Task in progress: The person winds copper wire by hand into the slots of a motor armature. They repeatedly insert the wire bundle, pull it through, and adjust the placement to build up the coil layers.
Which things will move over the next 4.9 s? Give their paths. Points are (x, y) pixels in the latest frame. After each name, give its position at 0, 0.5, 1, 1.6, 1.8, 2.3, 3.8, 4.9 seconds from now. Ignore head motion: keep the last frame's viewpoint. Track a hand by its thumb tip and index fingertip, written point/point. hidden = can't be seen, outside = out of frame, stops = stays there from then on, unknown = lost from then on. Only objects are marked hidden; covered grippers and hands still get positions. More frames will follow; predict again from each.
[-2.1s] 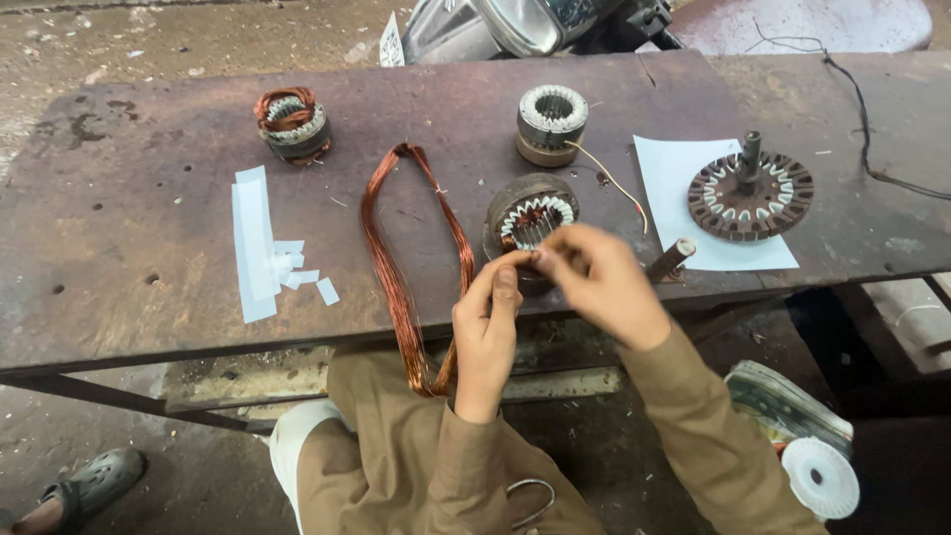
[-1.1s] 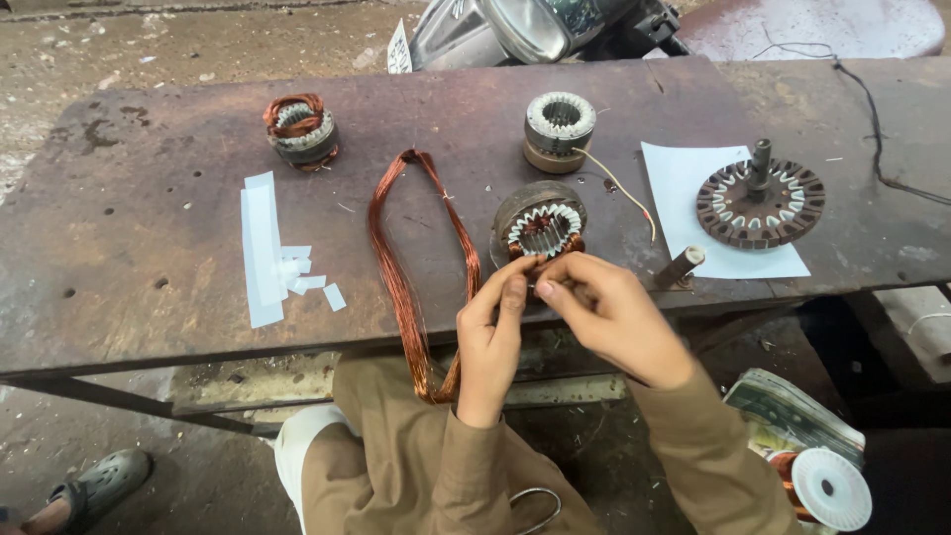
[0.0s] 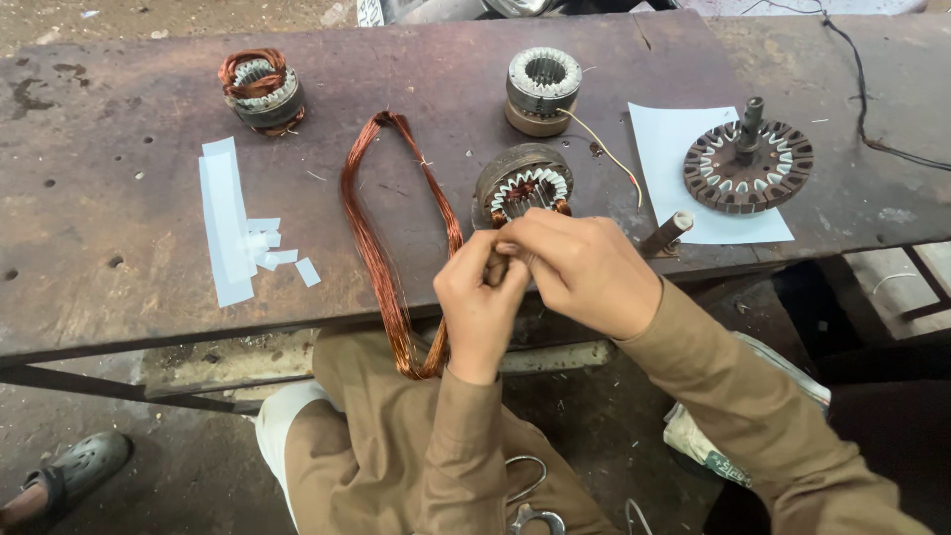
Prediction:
brown metal stator with partial copper winding: (525, 189) (528, 195) (524, 206) (530, 218) (519, 223) (527, 197) (518, 189) (531, 195)
left hand: (518, 253)/(509, 244) (520, 262)/(517, 245) (497, 265)/(479, 249) (490, 270)/(467, 246) (508, 226)/(464, 197) (505, 211)/(479, 176) (522, 225)/(478, 181) (507, 315)/(493, 272)
right hand: (529, 256)/(514, 245) (556, 252)/(564, 226) (557, 220)/(566, 183) (454, 171)/(479, 161) (439, 182)/(461, 172) (589, 72)/(528, 124) (512, 118)/(495, 109) (590, 267)/(588, 251)

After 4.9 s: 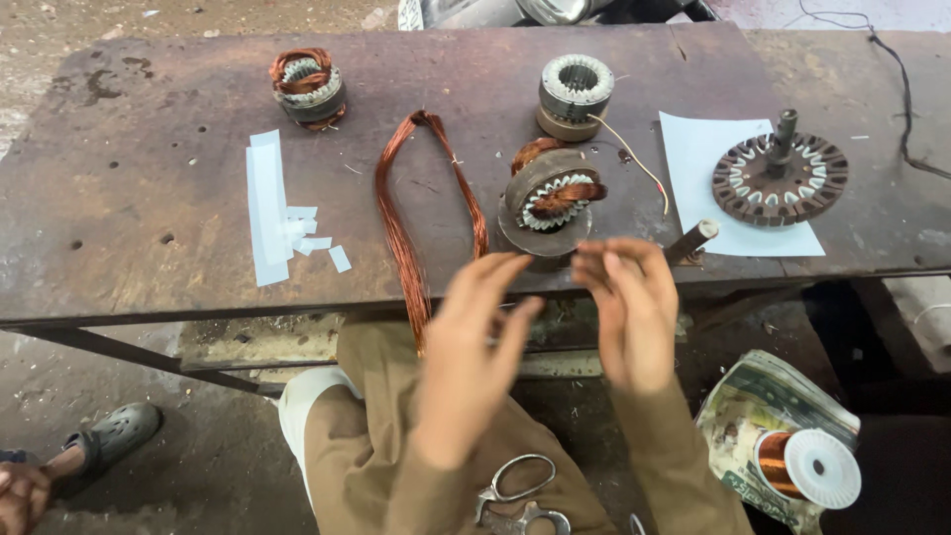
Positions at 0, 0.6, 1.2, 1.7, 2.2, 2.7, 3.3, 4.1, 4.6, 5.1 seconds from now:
long looped copper wire bundle: (428, 230) (452, 256) (476, 357) (706, 396) outside (891, 212) (729, 163) (790, 164) (859, 208) (874, 279)
left hand: (527, 300)/(517, 257) (431, 265)/(429, 249) (448, 342)/(428, 312) (553, 388)/(554, 368) (700, 362)/(708, 354) (694, 311)/(704, 304) (669, 310)/(679, 303) (639, 341)/(650, 335) (635, 355)/(644, 350) (622, 351)/(628, 338)
right hand: (612, 262)/(611, 246) (517, 312)/(492, 314) (652, 354)/(630, 378) (830, 346)/(793, 319) (663, 358)/(632, 351) (668, 380)/(641, 396) (641, 398)/(626, 404) (727, 413)/(725, 400) (755, 314)/(796, 286) (799, 349)/(867, 335)

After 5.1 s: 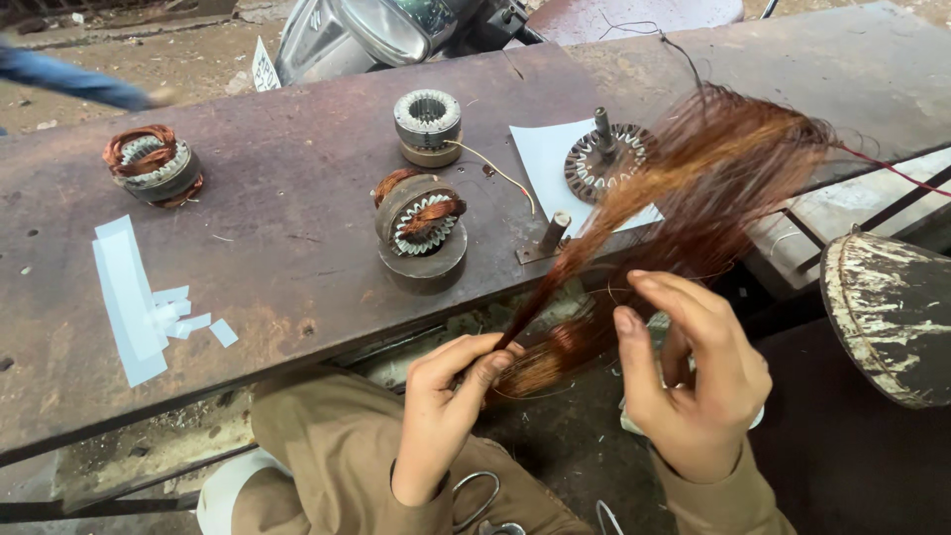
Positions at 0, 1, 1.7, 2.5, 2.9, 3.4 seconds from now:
long looped copper wire bundle: (654, 238) (608, 200) (606, 192) (610, 214) (640, 236) (617, 228)
left hand: (504, 354)/(509, 340) (488, 359)/(500, 353) (490, 352)/(499, 340) (488, 352)/(492, 335) (477, 349)/(481, 332) (468, 349)/(472, 331)
right hand: (632, 311)/(667, 285) (479, 445)/(486, 461) (553, 439)/(552, 417) (570, 327)/(572, 309) (642, 293)/(663, 308) (535, 333)/(542, 310)

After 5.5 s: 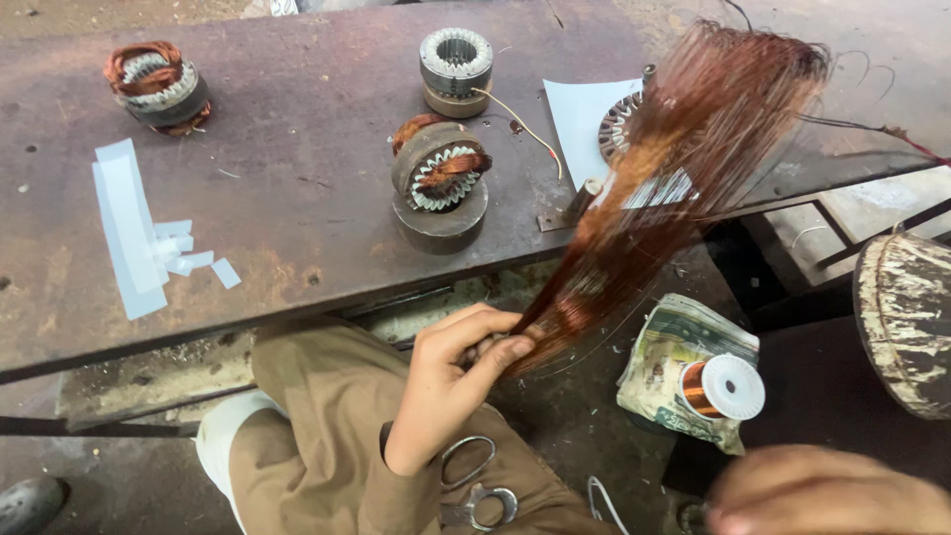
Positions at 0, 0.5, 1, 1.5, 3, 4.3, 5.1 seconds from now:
long looped copper wire bundle: (661, 201) (757, 239) (577, 247) (578, 260) (513, 327) (515, 335) (506, 331)
left hand: (523, 343)/(525, 322) (574, 375)/(583, 347) (610, 408)/(554, 338) (592, 387)/(588, 374) (452, 272)/(460, 295) (452, 280)/(470, 324) (345, 222)/(354, 267)
right hand: (804, 419)/(880, 387) (589, 380)/(574, 343) (560, 413)/(568, 385) (558, 417)/(554, 401) (554, 324)/(563, 295) (587, 273)/(595, 240) (600, 331)/(571, 345)

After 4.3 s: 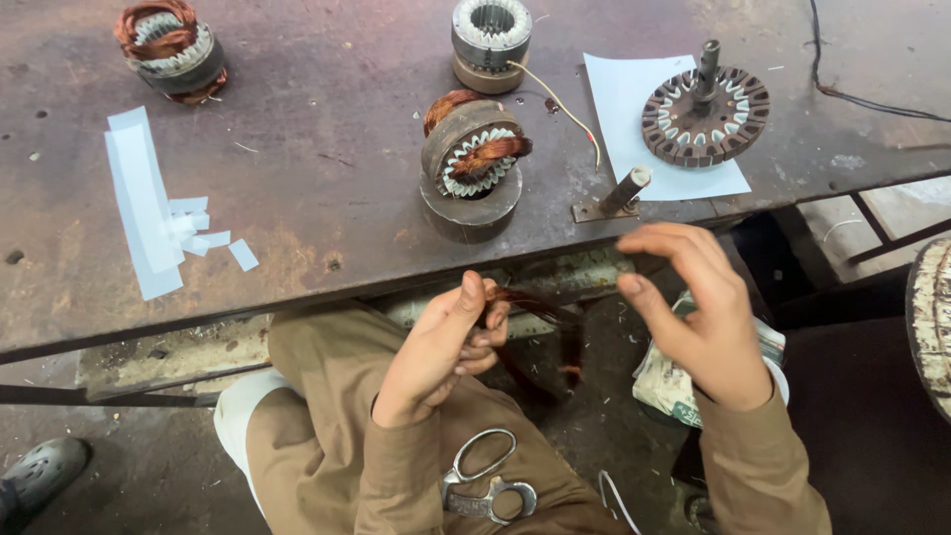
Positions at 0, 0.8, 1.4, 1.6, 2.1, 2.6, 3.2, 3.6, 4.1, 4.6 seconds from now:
long looped copper wire bundle: (538, 339) (528, 334) (555, 309) (561, 312) (560, 300) (552, 312) (563, 307) (535, 318) (475, 273) (490, 322)
left hand: (472, 278)/(489, 325) (358, 213)/(367, 261) (391, 200)/(376, 247) (407, 204)/(398, 245) (412, 205)/(428, 248) (411, 198)/(429, 244) (465, 274)/(442, 263) (464, 276)/(438, 266) (460, 286)/(459, 273) (467, 282)/(471, 246)
right hand: (621, 276)/(631, 241) (630, 337)/(596, 350) (728, 327)/(699, 354) (718, 317)/(680, 337) (518, 394)/(551, 340) (561, 385)/(586, 343) (631, 377)/(643, 349) (577, 417)/(575, 367) (464, 301)/(505, 228) (495, 262)/(495, 285)

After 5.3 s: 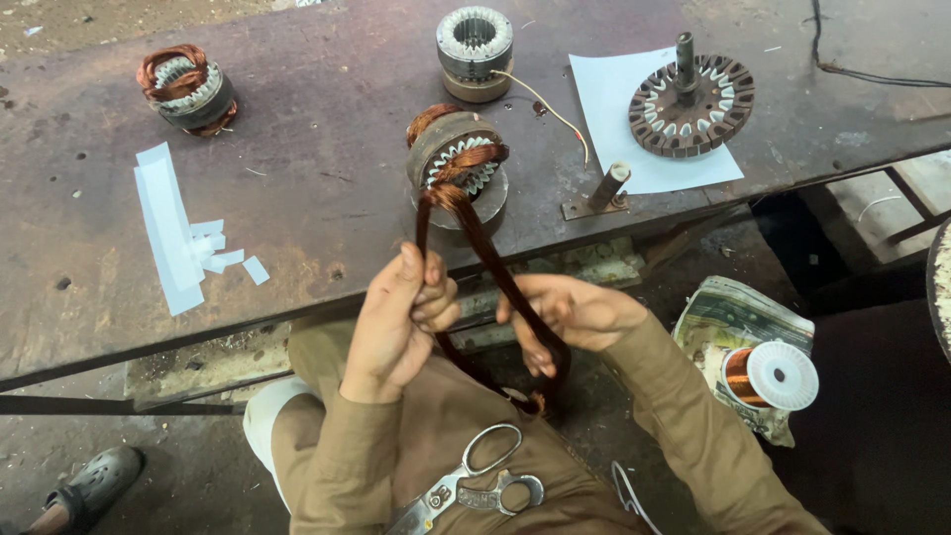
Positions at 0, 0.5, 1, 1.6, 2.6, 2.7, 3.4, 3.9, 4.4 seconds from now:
long looped copper wire bundle: (490, 297) (508, 286) (499, 311) (546, 350) (457, 352) (457, 330) (520, 344) (530, 316) (560, 334)
left hand: (403, 247)/(428, 284) (420, 295)/(475, 258) (382, 272)/(390, 305) (466, 263)/(435, 300) (438, 299)/(467, 333) (429, 300)/(460, 333) (449, 236)/(441, 259) (430, 207)/(442, 231) (429, 258)/(454, 231)
right hand: (559, 304)/(502, 316) (583, 316)/(573, 346) (604, 319)/(605, 345) (664, 348)/(648, 348) (464, 355)/(433, 286) (472, 327)/(437, 270) (492, 283)/(472, 247) (484, 296)/(500, 279) (497, 286)/(501, 268)

